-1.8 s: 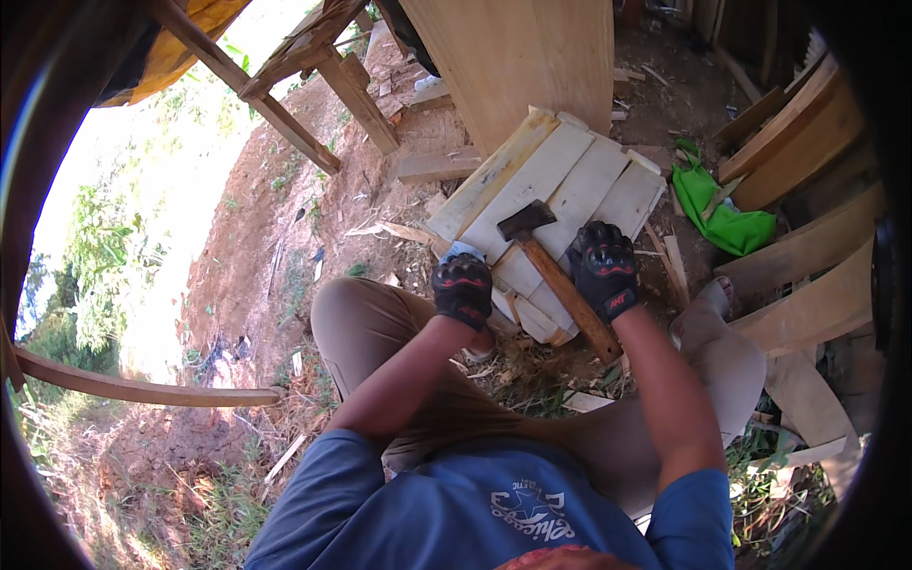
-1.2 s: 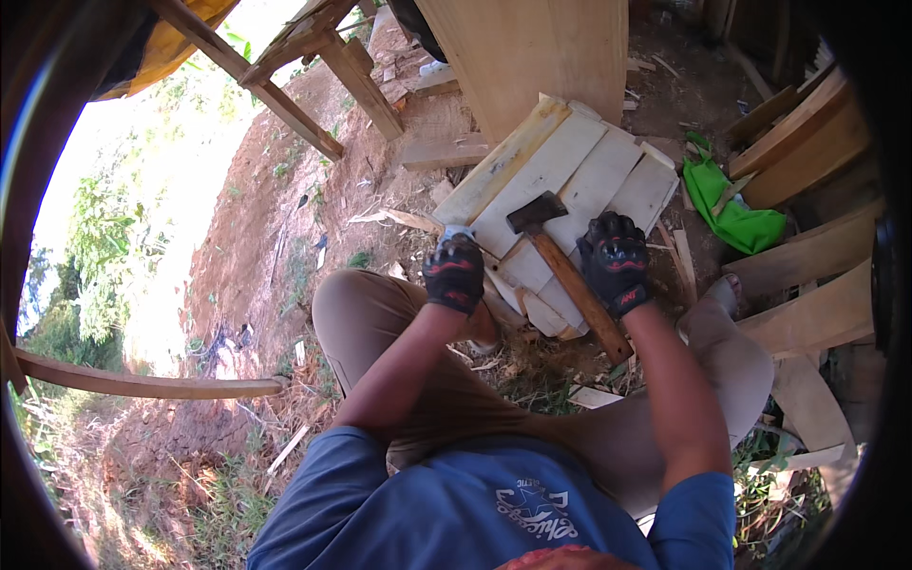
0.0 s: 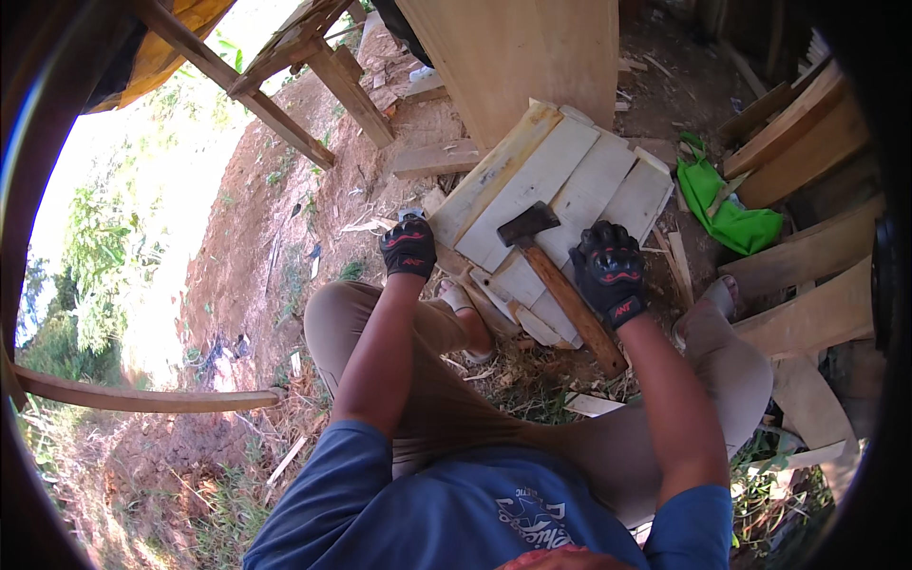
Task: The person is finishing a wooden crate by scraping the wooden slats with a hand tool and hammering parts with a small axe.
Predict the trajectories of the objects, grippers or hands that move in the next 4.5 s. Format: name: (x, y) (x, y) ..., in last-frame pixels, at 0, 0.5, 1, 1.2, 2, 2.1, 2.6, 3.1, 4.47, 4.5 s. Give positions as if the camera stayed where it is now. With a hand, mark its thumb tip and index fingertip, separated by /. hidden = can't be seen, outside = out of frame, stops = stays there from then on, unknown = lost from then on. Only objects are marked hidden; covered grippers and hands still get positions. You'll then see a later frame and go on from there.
blue-backed sandpaper piece: (412, 215) (466, 254) (460, 246) (480, 265) (524, 266) (529, 239) (456, 224) (456, 223) (475, 252) (477, 251)
left hand: (419, 234)/(416, 229) (477, 271)/(477, 265) (475, 263)/(472, 252) (505, 285)/(501, 281) (502, 232)/(501, 214) (460, 190)/(454, 185) (406, 181)/(400, 184) (415, 185)/(409, 187) (390, 178)/(383, 186) (390, 177)/(384, 185)
right hand: (576, 250)/(588, 240) (576, 251)/(587, 242) (576, 254)/(585, 243) (579, 254)/(588, 241) (528, 272)/(534, 261) (516, 262)/(528, 250) (444, 247)/(456, 237) (440, 246)/(451, 246) (463, 272)/(468, 265) (465, 270)/(471, 263)

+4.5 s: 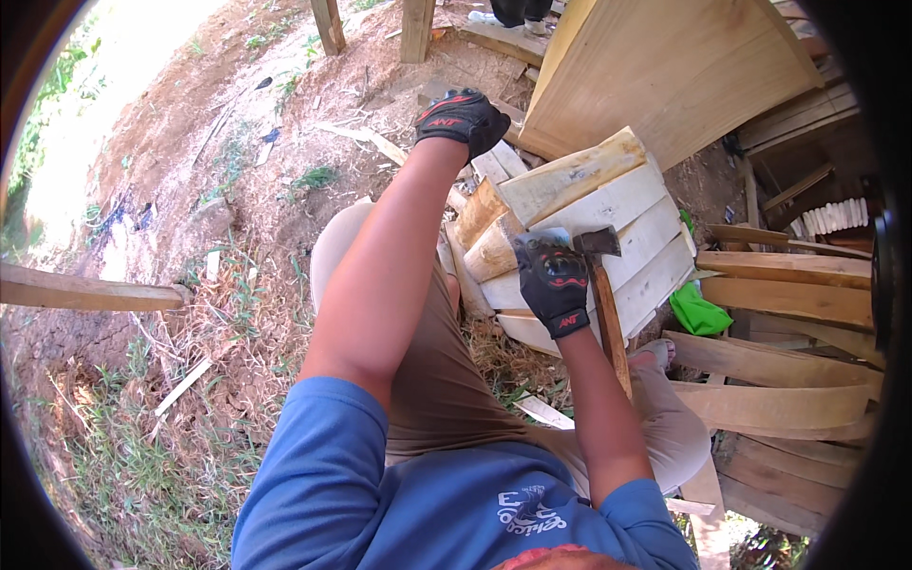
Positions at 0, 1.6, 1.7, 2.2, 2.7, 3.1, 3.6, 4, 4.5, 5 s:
blue-backed sandpaper piece: (542, 241) (455, 206) (470, 253) (548, 154) (541, 236) (527, 213) (513, 213) (525, 236) (517, 215) (505, 210)
left hand: (505, 119)/(477, 117) (502, 119)/(474, 124) (518, 117)/(489, 122) (503, 112)/(473, 119) (510, 128)/(481, 127) (528, 134)/(500, 130) (526, 140)/(499, 133) (524, 142)/(495, 138) (530, 145)/(500, 139) (535, 165)/(511, 154)
right hand: (522, 254)/(526, 248) (433, 235)/(443, 227) (449, 271)/(455, 269) (540, 182)/(537, 158) (529, 277)/(525, 248) (493, 237)/(501, 213) (511, 247)/(512, 220) (528, 272)/(527, 244) (512, 248)/(509, 220) (490, 240)/(497, 211)

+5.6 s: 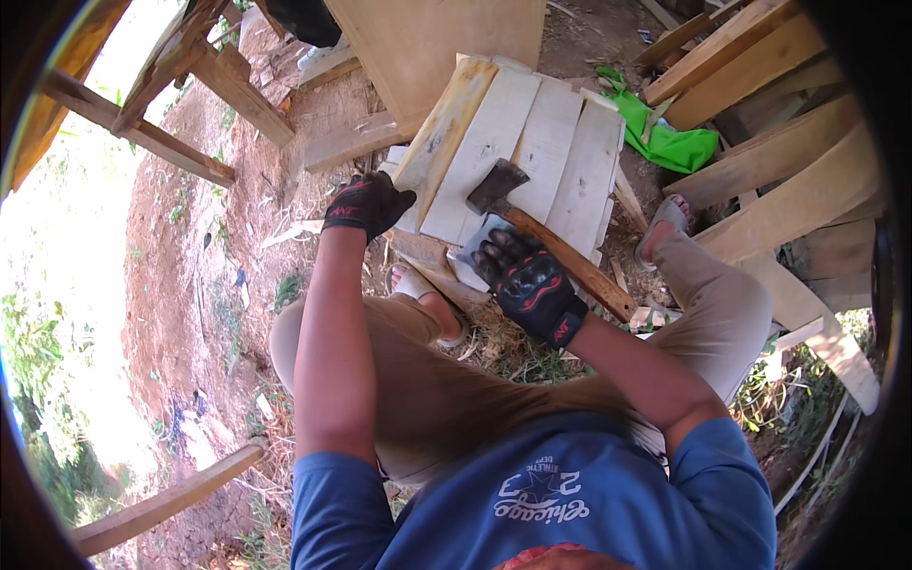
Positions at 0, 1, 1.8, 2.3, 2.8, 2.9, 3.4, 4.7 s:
blue-backed sandpaper piece: (484, 242) (496, 250) (490, 243) (483, 250) (445, 214) (454, 217) (469, 250) (544, 228)
left hand: (410, 196)/(385, 197) (409, 195)/(386, 195) (412, 188)/(392, 190) (403, 189)/(400, 184) (405, 187)/(399, 175) (415, 184)/(405, 168) (400, 194)/(393, 180) (411, 186)/(391, 186)
right hand: (499, 275)/(481, 246) (509, 286)/(495, 262) (502, 276)/(480, 250) (504, 281)/(476, 261) (461, 235)/(439, 221) (474, 233)/(451, 221) (484, 264)/(464, 256) (570, 246)/(552, 220)

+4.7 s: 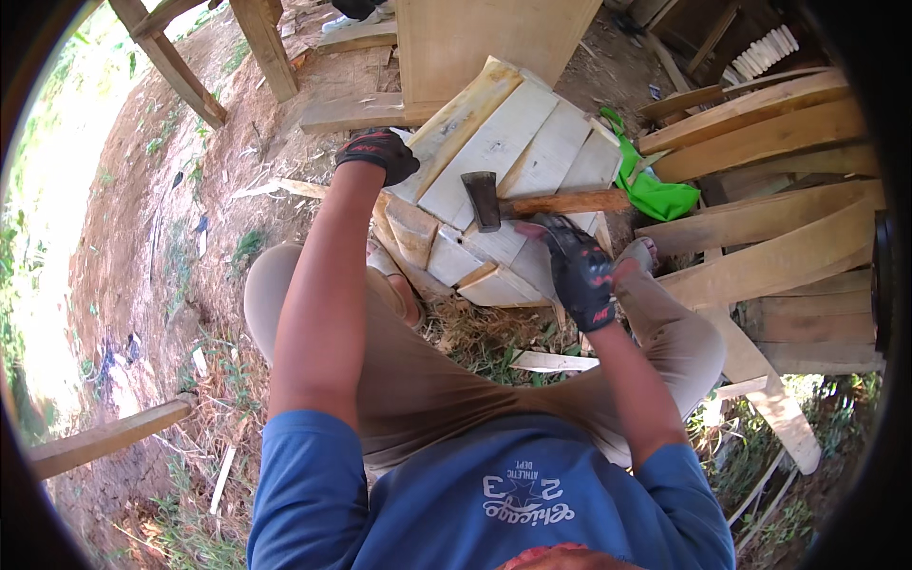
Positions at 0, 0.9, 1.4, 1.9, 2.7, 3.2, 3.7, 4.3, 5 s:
blue-backed sandpaper piece: (532, 229) (505, 241) (541, 259) (547, 271) (516, 249) (557, 275) (550, 268) (522, 254) (522, 257)
right hand: (552, 252)/(541, 223) (507, 281)/(492, 251) (531, 291)/(517, 265) (541, 304)/(528, 276) (510, 278)/(499, 249) (546, 304)/(536, 276) (530, 301)/(526, 275) (506, 284)/(504, 256) (511, 294)/(503, 262)

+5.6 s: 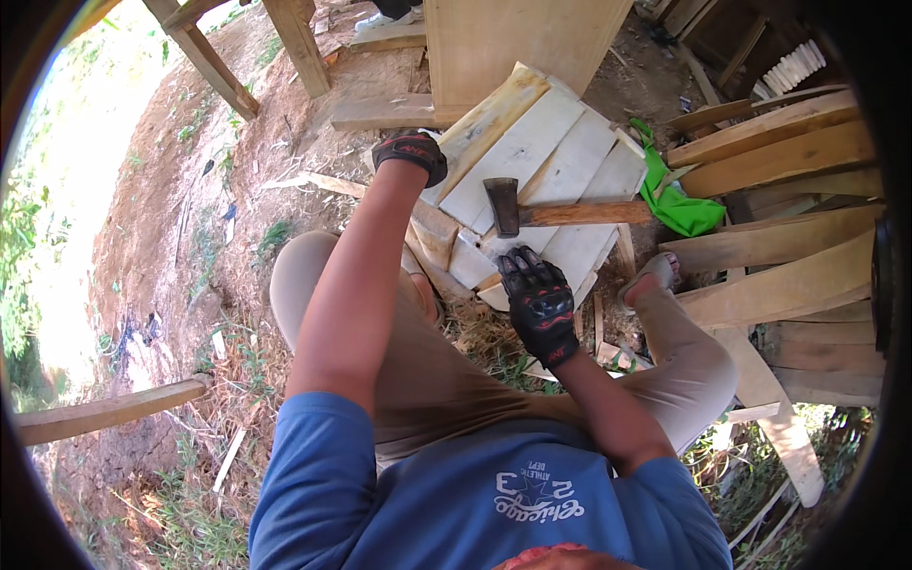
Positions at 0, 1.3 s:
blue-backed sandpaper piece: (513, 256) (556, 273)
right hand: (517, 294)/(508, 262) (565, 302)/(551, 273)

